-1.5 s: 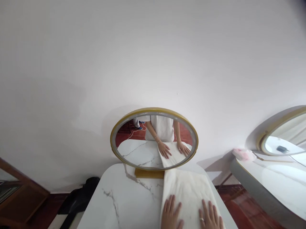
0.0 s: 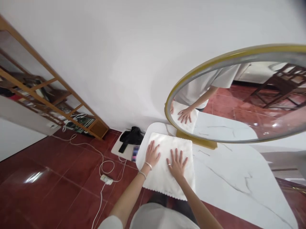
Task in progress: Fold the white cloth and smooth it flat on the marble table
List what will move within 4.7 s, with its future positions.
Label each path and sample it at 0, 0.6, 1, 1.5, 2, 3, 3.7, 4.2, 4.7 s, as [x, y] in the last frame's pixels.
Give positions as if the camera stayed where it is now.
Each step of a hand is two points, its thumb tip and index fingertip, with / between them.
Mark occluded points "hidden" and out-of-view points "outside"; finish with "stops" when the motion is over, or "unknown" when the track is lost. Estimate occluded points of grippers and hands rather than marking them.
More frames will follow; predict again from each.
white cloth with scalloped edges: [167, 165] [165, 156] [164, 145] [160, 150] [162, 161] [158, 162] [190, 175] [209, 179] [269, 124]
left hand: [159, 153]/[159, 146] [162, 137]/[161, 130] [161, 128]/[161, 123] [153, 136]/[152, 129] [157, 148]/[156, 138] [143, 157]/[140, 149] [176, 155]/[176, 149] [203, 171]/[215, 170] [259, 87]/outside
right hand: [168, 160]/[171, 151] [165, 144]/[169, 135] [164, 131]/[168, 126] [158, 136]/[160, 130] [162, 151]/[164, 142] [145, 176]/[146, 160] [181, 176]/[183, 165] [188, 182]/[193, 173] [294, 125]/[282, 113]

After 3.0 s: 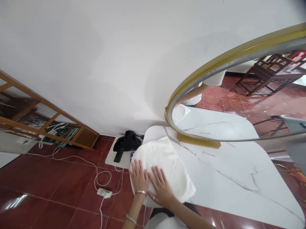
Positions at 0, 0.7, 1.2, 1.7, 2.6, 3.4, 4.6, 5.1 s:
white cloth with scalloped edges: [162, 172] [199, 181] [220, 185] outside outside [290, 95] [197, 118] [208, 103]
left hand: [145, 169]/[140, 159] [180, 160]/[179, 152] [215, 179]/[227, 176] unknown
right hand: [150, 191]/[148, 173] [189, 183]/[190, 172] [196, 187]/[203, 179] outside outside outside [207, 123]/[202, 121] [207, 97]/[203, 84]

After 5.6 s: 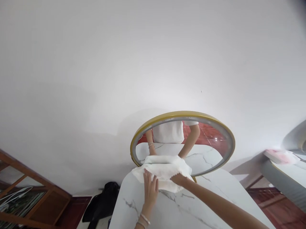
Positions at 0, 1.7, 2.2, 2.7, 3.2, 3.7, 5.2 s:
white cloth with scalloped edges: [163, 174] [182, 134] [184, 180] [190, 144] [203, 163] [203, 177] outside
left hand: [156, 180]/[157, 175] [180, 135]/[176, 121] [180, 184]/[181, 177] [192, 145]/[192, 142] [206, 167]/[207, 164] [204, 189]/[202, 176] [166, 217]/[160, 218]
right hand: [167, 174]/[166, 178] [184, 136]/[181, 127] unknown

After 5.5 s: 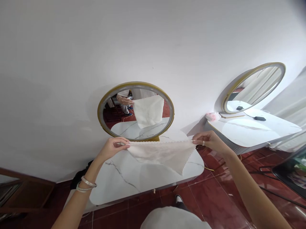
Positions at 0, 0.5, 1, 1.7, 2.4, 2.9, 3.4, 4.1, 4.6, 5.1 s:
white cloth with scalloped edges: [163, 155] [181, 134] [200, 165] [181, 162] [174, 151] [174, 148] [176, 150] [179, 158] [173, 145] [180, 160]
left hand: [130, 146]/[129, 146] [154, 129]/[152, 131] [165, 168]/[170, 176] [157, 145]/[160, 143] [166, 138]/[160, 135] [166, 143]/[164, 137] [166, 149]/[169, 143] [174, 166]/[173, 156] [170, 149]/[167, 142] [168, 160]/[167, 155]
right hand: [193, 143]/[192, 143] [205, 121]/[205, 122] [235, 157]/[231, 157] [186, 136]/[186, 136] [172, 137]/[172, 132] [169, 141]/[168, 134] [178, 147]/[177, 139] [188, 160]/[188, 150] [180, 145]/[178, 138] [187, 161]/[186, 154]

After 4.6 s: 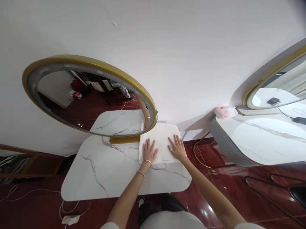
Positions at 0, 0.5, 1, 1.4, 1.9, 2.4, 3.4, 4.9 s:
white cloth with scalloped edges: [161, 144] [163, 165] [161, 168] [134, 171] [106, 176] [103, 162] [99, 162] [112, 176]
left hand: [156, 149]/[155, 141] [149, 164]/[150, 156] [148, 154]/[142, 145] [124, 156]/[122, 147] [101, 161]/[100, 152] [100, 146]/[99, 140] [96, 147]/[95, 140] [106, 177]/[103, 165]
right hand: [169, 145]/[169, 137] [172, 169]/[173, 159] [162, 157]/[165, 146] [138, 158]/[140, 148] [116, 160]/[113, 151] [105, 146]/[110, 139] [101, 149]/[105, 140] [110, 183]/[108, 172]

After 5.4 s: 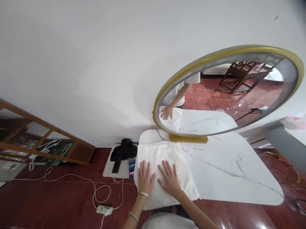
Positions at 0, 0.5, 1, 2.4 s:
white cloth with scalloped edges: [164, 174] [157, 174] [252, 171] [243, 89]
left hand: [152, 172]/[149, 163] [141, 156]/[139, 157] [242, 174]/[245, 162] [269, 58]/[273, 52]
right hand: [159, 179]/[158, 166] [153, 191]/[150, 173] unknown

